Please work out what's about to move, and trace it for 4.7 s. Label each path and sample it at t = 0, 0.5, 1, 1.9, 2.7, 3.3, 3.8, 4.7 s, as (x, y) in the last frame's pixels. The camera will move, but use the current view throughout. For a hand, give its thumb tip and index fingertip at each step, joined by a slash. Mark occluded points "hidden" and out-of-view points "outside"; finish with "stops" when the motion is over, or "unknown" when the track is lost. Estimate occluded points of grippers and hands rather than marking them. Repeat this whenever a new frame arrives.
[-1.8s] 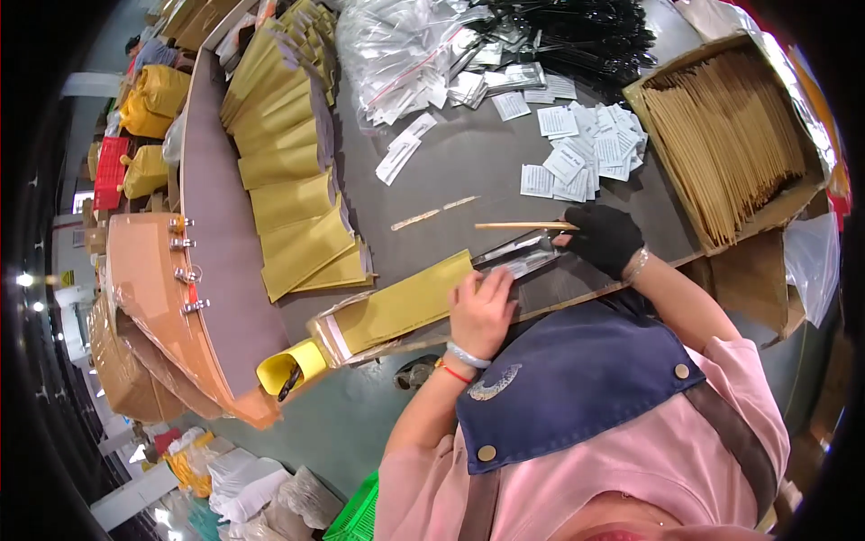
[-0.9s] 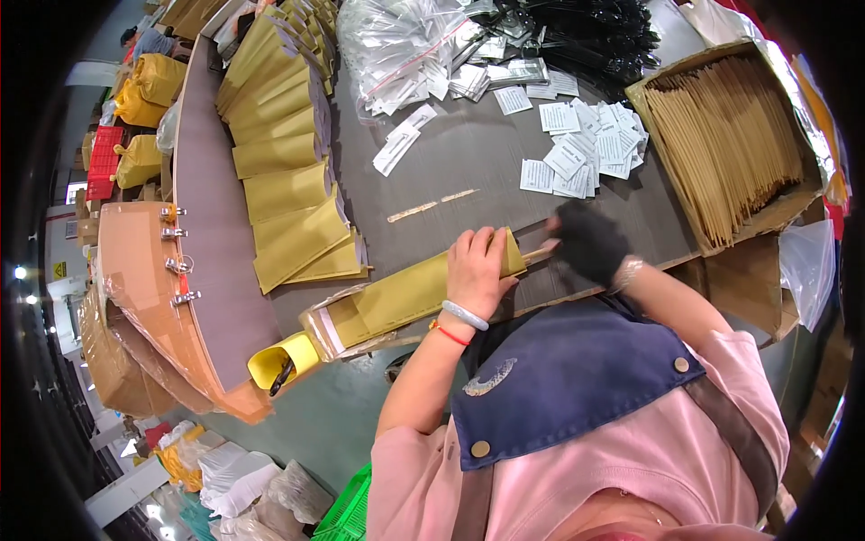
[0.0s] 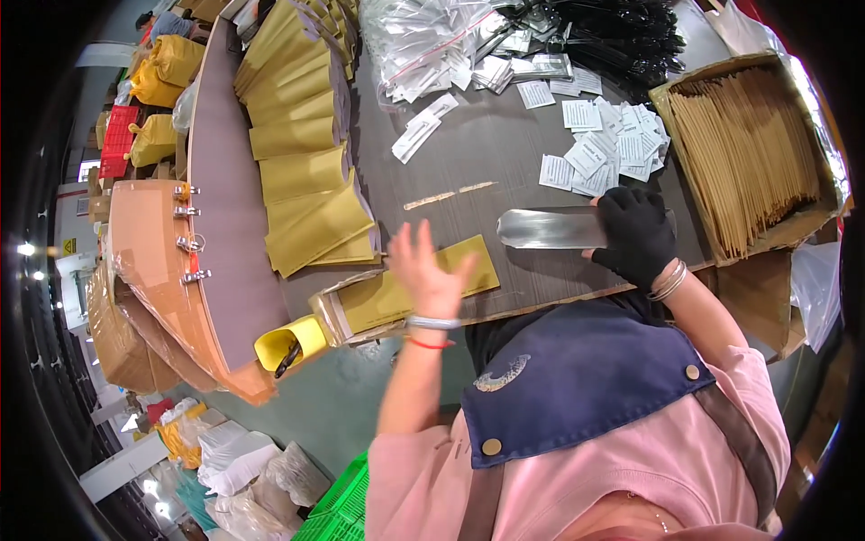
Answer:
metal scoop: (568, 229) (521, 251) (542, 246) stops
pair of paper-wrapped sticks: hidden hidden hidden hidden hidden (536, 52) (572, 3) (553, 249)
silver foil packet: hidden hidden hidden (522, 95) (556, 237) (552, 240) (552, 240) hidden
small printed card: hidden hidden hidden hidden (559, 181) (569, 152) (544, 238) (515, 254)
left hand: (472, 258)/(425, 223) (491, 261)/(432, 228) (423, 155)/(410, 140) (519, 111)/(507, 106) (566, 210)/(555, 182) (581, 161)/(572, 151) (521, 246)/(520, 227) (490, 284)/(475, 242)
right hand: (595, 253)/(599, 206) (532, 276)/(526, 228) (513, 94)/(505, 68) (692, 144)/(696, 125) (752, 184)/(759, 175) (552, 67)/(563, 49) (580, 28)/(585, 23) (592, 244)/(572, 223)

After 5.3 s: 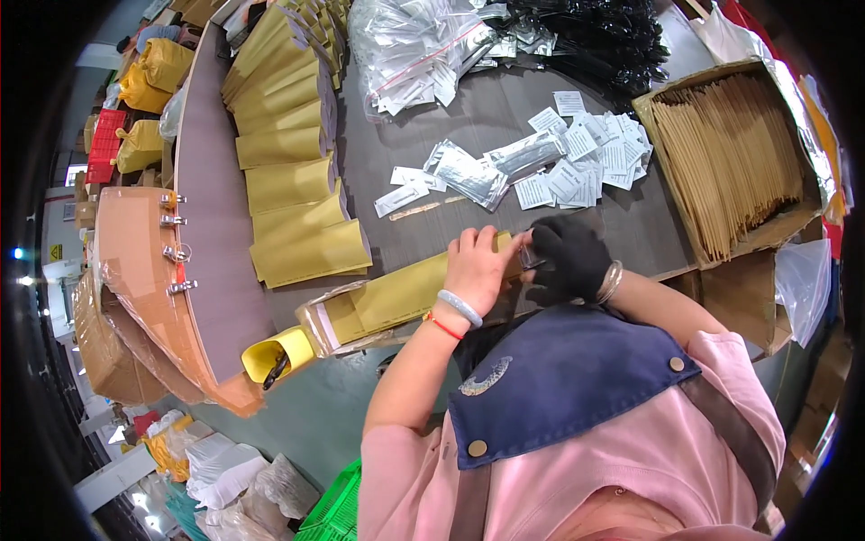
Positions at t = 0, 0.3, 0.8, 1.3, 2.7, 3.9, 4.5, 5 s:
metal scoop: (528, 252) (543, 226) (544, 252) (519, 256) stops
yellow paper sleeve: (426, 284) (348, 270) (298, 227) stops
pair of paper-wrapped sticks: hidden hidden hidden hidden (572, 53) (543, 138) (501, 212) (545, 250)
wrapped black plastic utensil: hidden hidden hidden hidden hidden (536, 132) (511, 248) (514, 244)
silver foil packet: hidden hidden hidden (467, 176) (481, 177) (522, 256) (522, 256) hidden
small printed card: (534, 192) (534, 192) (534, 192) (534, 192) (534, 192) (549, 198) (502, 265) (493, 266)
left hand: (505, 277)/(519, 235) (429, 261)/(442, 246) (477, 273)/(421, 239) (408, 206)/(399, 190) (473, 190)/(476, 164) (539, 198)/(532, 190) (501, 302)/(502, 265) (480, 297)/(467, 253)
right hand: (525, 275)/(526, 249) (568, 259)/(570, 210) (566, 269)/(564, 222) (644, 179)/(653, 157) (610, 62)/(605, 52) (583, 158)/(590, 151) (551, 225)/(551, 212) (589, 239)/(564, 225)

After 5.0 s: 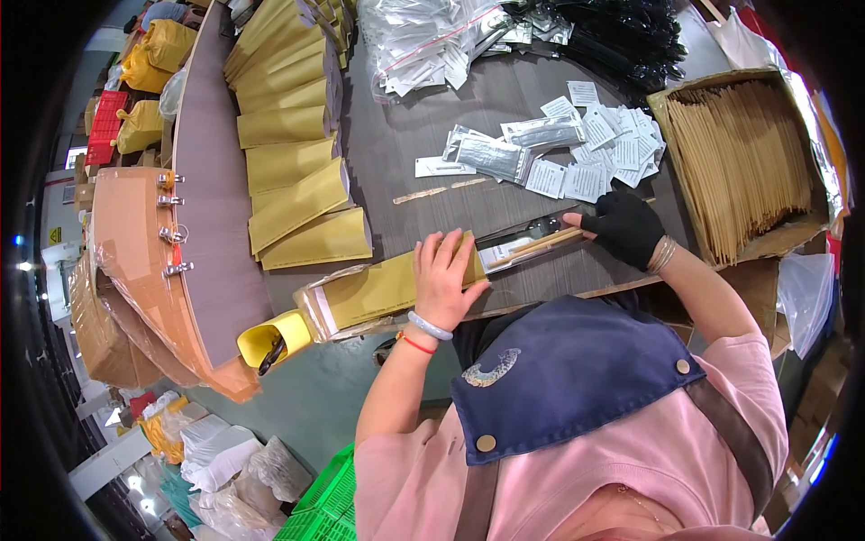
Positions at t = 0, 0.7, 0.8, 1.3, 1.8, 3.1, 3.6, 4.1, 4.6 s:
metal scoop: (520, 243) (520, 243) (520, 243) (561, 217) (501, 253) (540, 237) stops
yellow paper sleeve: (400, 284) (435, 271) (436, 271) (298, 212) stops
yellow paper sleeve: hidden hidden hidden (421, 271) (393, 284) stops
pair of paper-wrapped sticks: hidden hidden hidden hidden hidden (762, 125) (537, 9) (498, 15) (727, 48)
small white sachet: (443, 166) (443, 166) (443, 166) (443, 166) (443, 166) (535, 235) hidden hidden hidden
silver foil packet: hidden hidden hidden hidden (489, 153) (544, 237) stops
small printed card: (546, 179) (546, 179) (546, 179) (546, 179) (546, 179) (546, 179) (550, 179) (552, 178) (542, 230)
left hand: (483, 285)/(472, 240) (515, 266)/(516, 217) (515, 263)/(525, 220) (397, 222)/(381, 198) (483, 260)/(426, 223) (511, 250)/(509, 229) (541, 200)/(543, 172) (544, 196)/(550, 188) (509, 240)/(514, 227)
right hand: (596, 232)/(572, 216) (537, 247)/(545, 227) (525, 270)/(526, 237) (581, 243)/(584, 194) (511, 275)/(505, 234) (753, 166)/(765, 158) (561, 37)/(569, 21) (538, 21)/(527, 15) (661, 56)/(659, 46)

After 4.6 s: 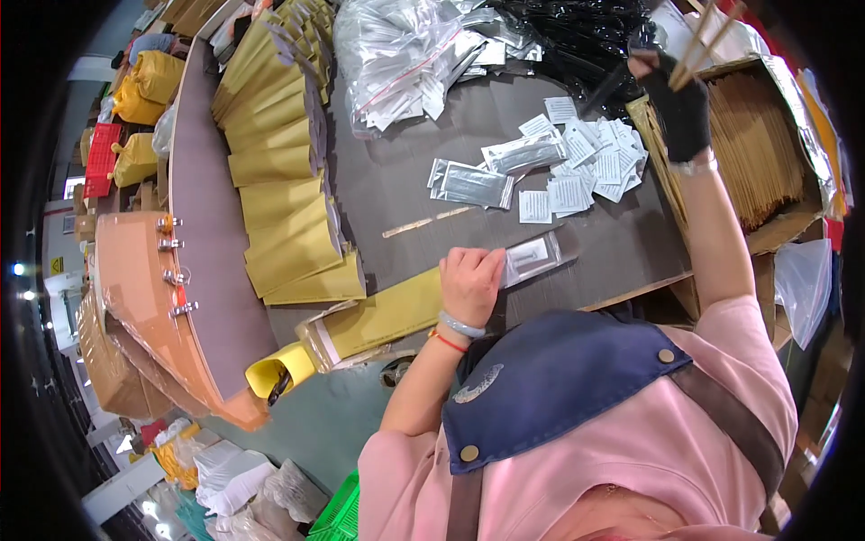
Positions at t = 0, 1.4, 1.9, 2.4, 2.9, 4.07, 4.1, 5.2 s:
metal scoop: (530, 258) (530, 258) (522, 266) (537, 254) (483, 274) (508, 271) stops
yellow paper sleeve: (392, 311) (414, 307) (403, 316) (298, 284) stops
pair of paper-wrapped sticks: (700, 47) (524, 266) hidden hidden hidden hidden hidden hidden
wrapped black plastic utensil: (608, 88) (512, 252) hidden hidden hidden hidden hidden hidden
left hand: (496, 264)/(500, 252) (503, 294)/(496, 246) (491, 297)/(503, 273) (472, 283)/(415, 255) (470, 272)/(418, 236) (414, 204)/(400, 177) (410, 206)/(398, 180) (424, 247)/(420, 238)
right hand: (632, 66)/(630, 54) (542, 262)/(530, 251) (538, 282)/(530, 241) (559, 272)/(560, 227) (490, 295)/(477, 257) (475, 96)/(456, 49) (474, 95)/(455, 49) (480, 142)/(462, 104)

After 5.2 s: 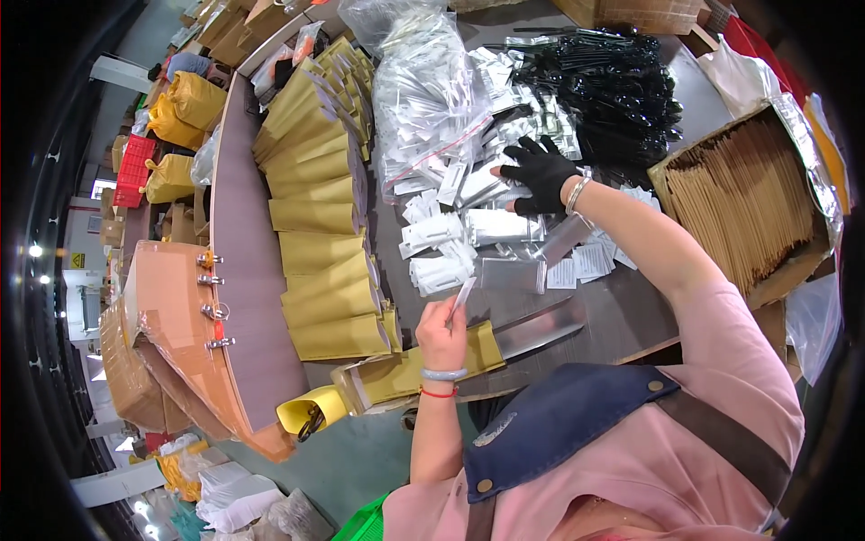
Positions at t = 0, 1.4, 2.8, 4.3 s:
pair of paper-wrapped sticks: hidden (740, 170) (523, 310) hidden
left hand: (460, 307)/(456, 298) (515, 289)/(519, 263) (524, 366)/(529, 344) (495, 348)/(504, 342)
right hand: (514, 208)/(498, 169) (743, 208)/(750, 190) (558, 306)/(560, 298) (567, 344)/(558, 301)

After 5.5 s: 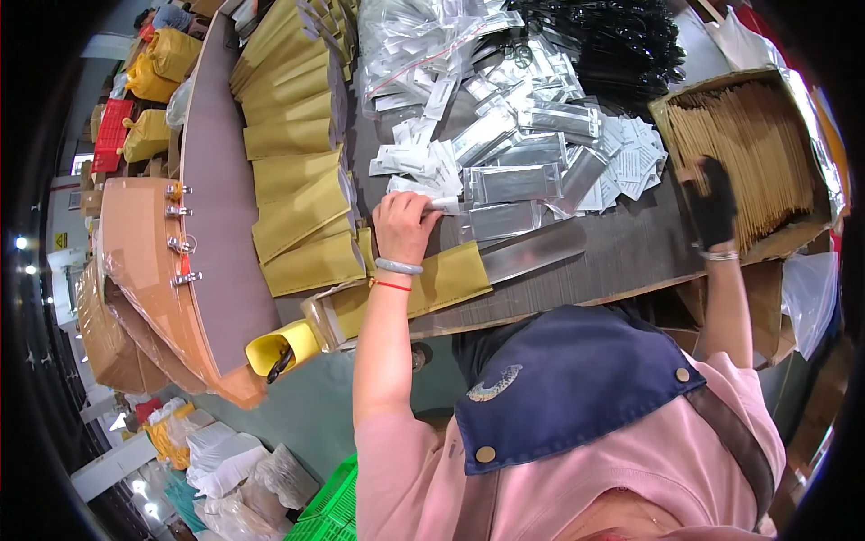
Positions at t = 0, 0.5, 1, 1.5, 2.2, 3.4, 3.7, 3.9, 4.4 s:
metal scoop: (527, 253) (527, 253) (527, 253) (527, 253) (527, 253) (527, 253) (527, 253) (538, 260) (553, 244)
yellow paper sleeve: (426, 285) (426, 285) (426, 285) (426, 285) (426, 285) (430, 287) (441, 277) (420, 289) (302, 228)
pair of paper-wrapped sticks: hidden hidden (643, 64) (496, 32) (706, 102) (549, 257) hidden hidden hidden
wrapped black plastic utensil: hidden hidden hidden hidden (629, 97) (528, 246) hidden hidden hidden
small white sachet: (438, 204) (493, 223) (532, 253) hidden hidden hidden hidden hidden hidden
silver foil packet: (503, 220) (513, 219) (552, 247) (579, 226) (579, 226) hidden hidden hidden hidden
left hand: (432, 217)/(425, 203) (491, 232)/(484, 214) (521, 264)/(519, 244) (574, 209)/(574, 173) (569, 191)/(572, 175) (514, 287)/(511, 239) (519, 270)/(527, 233) (509, 281)/(523, 264) (486, 267)/(432, 231)
right hand: (687, 173)/(696, 159) (742, 195)/(749, 183) (675, 115)/(675, 101) (515, 64)/(534, 56) (679, 144)/(676, 129) (571, 253)/(568, 243) (537, 268)/(537, 239) (553, 274)/(543, 234) (577, 264)/(576, 217)

